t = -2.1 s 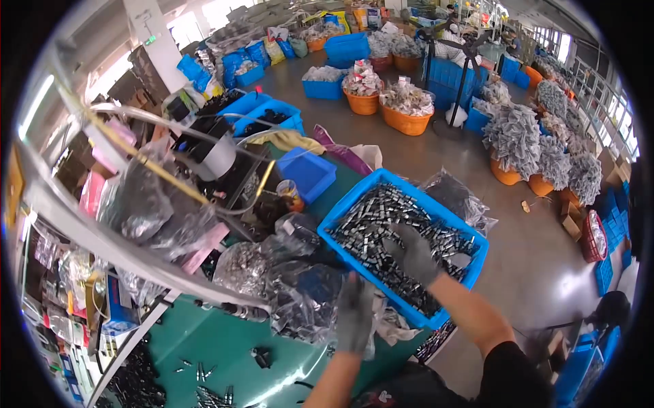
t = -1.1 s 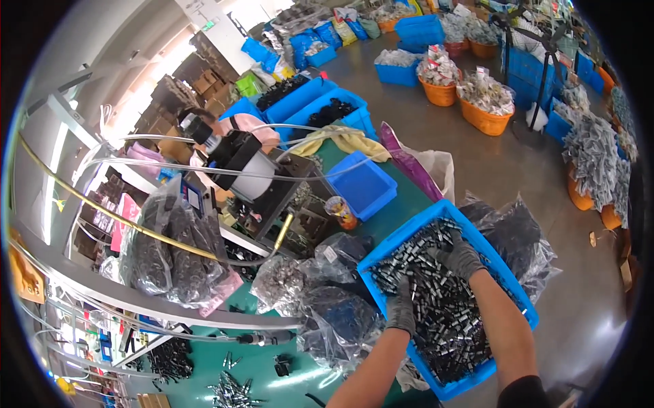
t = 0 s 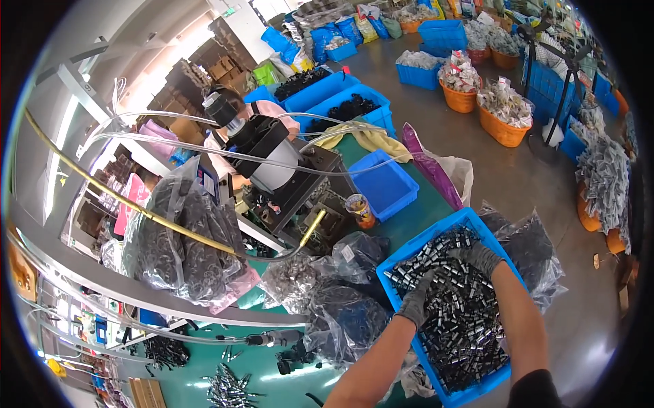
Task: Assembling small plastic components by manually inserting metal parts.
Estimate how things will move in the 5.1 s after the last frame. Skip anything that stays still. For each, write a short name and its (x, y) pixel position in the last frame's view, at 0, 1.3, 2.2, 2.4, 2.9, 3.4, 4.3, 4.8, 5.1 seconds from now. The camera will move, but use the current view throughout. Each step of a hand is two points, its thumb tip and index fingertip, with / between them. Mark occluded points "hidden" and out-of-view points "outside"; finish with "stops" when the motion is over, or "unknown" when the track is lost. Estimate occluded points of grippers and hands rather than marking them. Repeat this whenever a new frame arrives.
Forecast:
bunch of metal pistons with springs: (434, 267) (445, 270) (434, 278) (436, 279) (438, 276) (429, 276) (321, 387) (225, 391) (227, 389)
left hand: (429, 269)/(435, 280) (434, 283)/(443, 281) (448, 292)/(448, 283) (450, 295)/(451, 283) (450, 288)/(452, 272) (433, 297)/(444, 276) outside/(307, 402) (209, 402)/(222, 393) (215, 393)/(226, 385)
right hand: (449, 255)/(454, 241) (455, 267)/(454, 234) (462, 287)/(448, 257) (465, 288)/(452, 258) (462, 285)/(446, 248) (450, 288)/(433, 251) (325, 399)/(315, 371) (226, 393)/(219, 380) (219, 388)/(217, 376)

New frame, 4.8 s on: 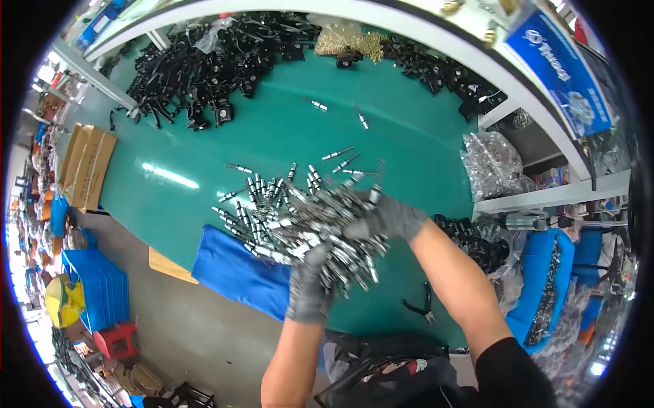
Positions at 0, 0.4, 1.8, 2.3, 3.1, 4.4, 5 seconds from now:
bunch of metal pistons with springs: (327, 226) (287, 210) (304, 204) stops
metal piston with spring: (527, 259) (527, 259) (527, 259) (519, 269) (501, 288) hidden hidden
left hand: (324, 248)/(333, 231) (279, 215)/(294, 207) (475, 285)/(486, 278) (494, 259)/(497, 248) (492, 288)/(487, 293) (336, 266)/(345, 265) (341, 275)/(348, 270)
right hand: (346, 234)/(331, 200) (298, 211)/(292, 184) (500, 274)/(500, 273) (492, 273)/(492, 266) (502, 315)/(509, 302) (387, 313)/(398, 297) (389, 310)/(401, 298)

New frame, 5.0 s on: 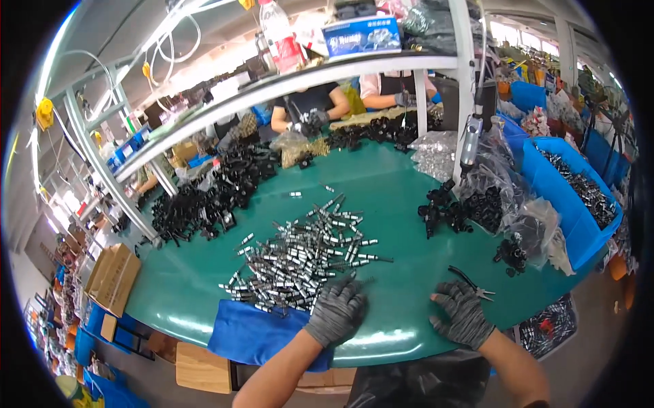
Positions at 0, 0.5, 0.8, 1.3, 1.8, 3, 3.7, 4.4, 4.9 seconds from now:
black-handled pliers: (473, 287) (473, 287) (473, 287) (473, 287) (473, 287) (473, 287) (473, 287) (462, 271) (418, 247)
black plastic housing: (431, 217) (431, 217) (431, 217) (431, 217) (431, 217) (431, 217) (426, 266) (448, 308) (442, 318)
metal piston with spring: hidden hidden hidden hidden hidden hidden hidden (366, 294) (363, 272)
left hand: (361, 308)/(364, 296) (300, 203)/(291, 195) (310, 206)/(304, 200) (314, 213)/(315, 210) outside (365, 385)/(374, 369) (433, 279)/(438, 263) (445, 316)/(438, 284) (439, 327)/(446, 295)
right hand: (434, 320)/(436, 298) (365, 301)/(372, 267) (371, 301)/(375, 268) (369, 301)/(374, 273) (443, 366)/(443, 350) (471, 398)/(476, 391) (434, 325)/(440, 293) (453, 279)/(460, 264) (381, 267)/(378, 260)

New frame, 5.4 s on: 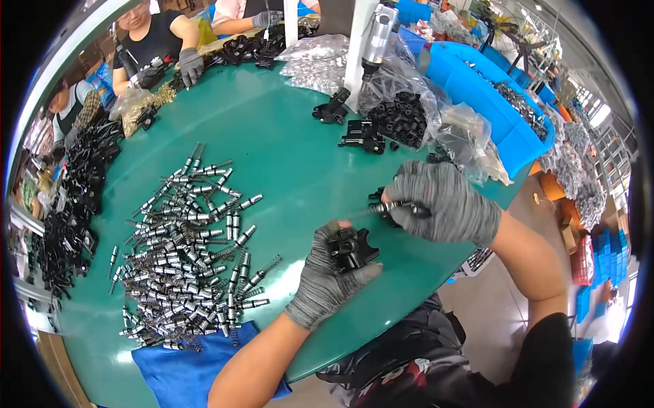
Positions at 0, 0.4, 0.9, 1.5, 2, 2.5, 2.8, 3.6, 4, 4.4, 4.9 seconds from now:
black-handled pliers: (419, 211) (459, 188) (456, 229) hidden hidden hidden hidden hidden hidden hidden hidden
black plastic housing: (350, 250) (354, 259) (370, 263) (365, 255) (371, 259) (362, 258) (365, 258) (351, 261) (344, 263) (356, 258) (355, 265)
black plastic housing: (382, 201) (382, 201) (379, 181) (348, 160) stops
metal piston with spring: (376, 209) (371, 233) (366, 257) (345, 252) (352, 253) (359, 254) (361, 252) (344, 260) (336, 264) (349, 258) (339, 268)
left hand: (377, 272)/(349, 224) (379, 276)/(356, 234) (386, 285)/(368, 239) (370, 278)/(346, 227) (379, 275)/(376, 234) (382, 280)/(359, 231) (381, 281)/(359, 235) (375, 276)/(372, 254) (364, 287)/(343, 244) (377, 280)/(354, 235) (334, 271)/(327, 248)
right hand: (401, 212)/(395, 200) (395, 260)/(384, 245) (389, 197)/(387, 197) (428, 251)/(436, 212) (411, 274)/(420, 248) (398, 242)/(401, 224) (400, 245)/(402, 224) (387, 241)/(390, 239) (377, 228)/(377, 205) (406, 217)/(405, 194) (434, 180)/(427, 167)

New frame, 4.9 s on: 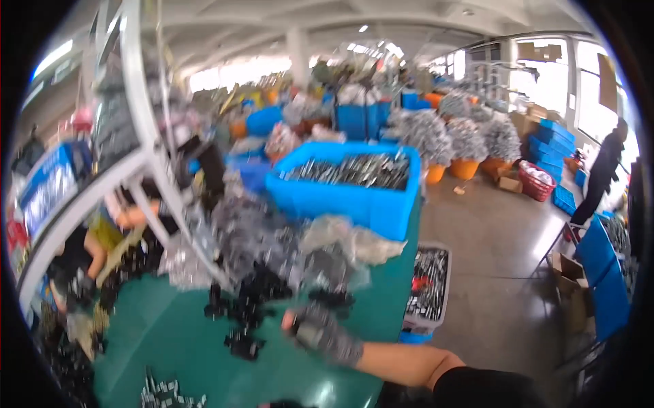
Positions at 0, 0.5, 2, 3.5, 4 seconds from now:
black-handled pliers: hidden (319, 287) (307, 283) (290, 350) outside
black plastic housing: outside outside (302, 380) outside (304, 407)
metal piston with spring: outside outside (291, 378) outside (304, 405)
left hand: outside/(268, 404) outside/(273, 403) (327, 384)/(289, 365) outside/(278, 399) outside/(298, 392)
right hand: (299, 327)/(288, 320) (314, 261)/(308, 254) (302, 256)/(293, 256) (292, 343)/(286, 316) outside/(261, 404)

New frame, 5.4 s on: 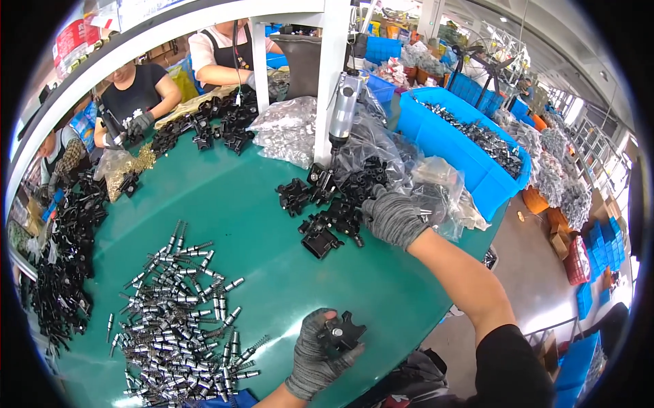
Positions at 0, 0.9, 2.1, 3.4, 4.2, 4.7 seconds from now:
black-handled pliers: hidden hidden (367, 336) (400, 267) (385, 284) (301, 241)
black plastic housing: (341, 334) (333, 335) (342, 339) (231, 317) (273, 175) (273, 175)
black plastic housing: (320, 237) (320, 237) (320, 237) (320, 237) (328, 272) (316, 302)
left hand: (363, 350)/(334, 316) (360, 348)/(337, 316) (360, 349)/(335, 332) (254, 315)/(222, 289) (338, 277)/(318, 251) (346, 331)/(344, 313)
right hand: (372, 217)/(371, 209) (370, 356)/(340, 326) (394, 340)/(364, 290) (427, 220)/(407, 214) (409, 230)/(389, 224) (252, 281)/(247, 265)

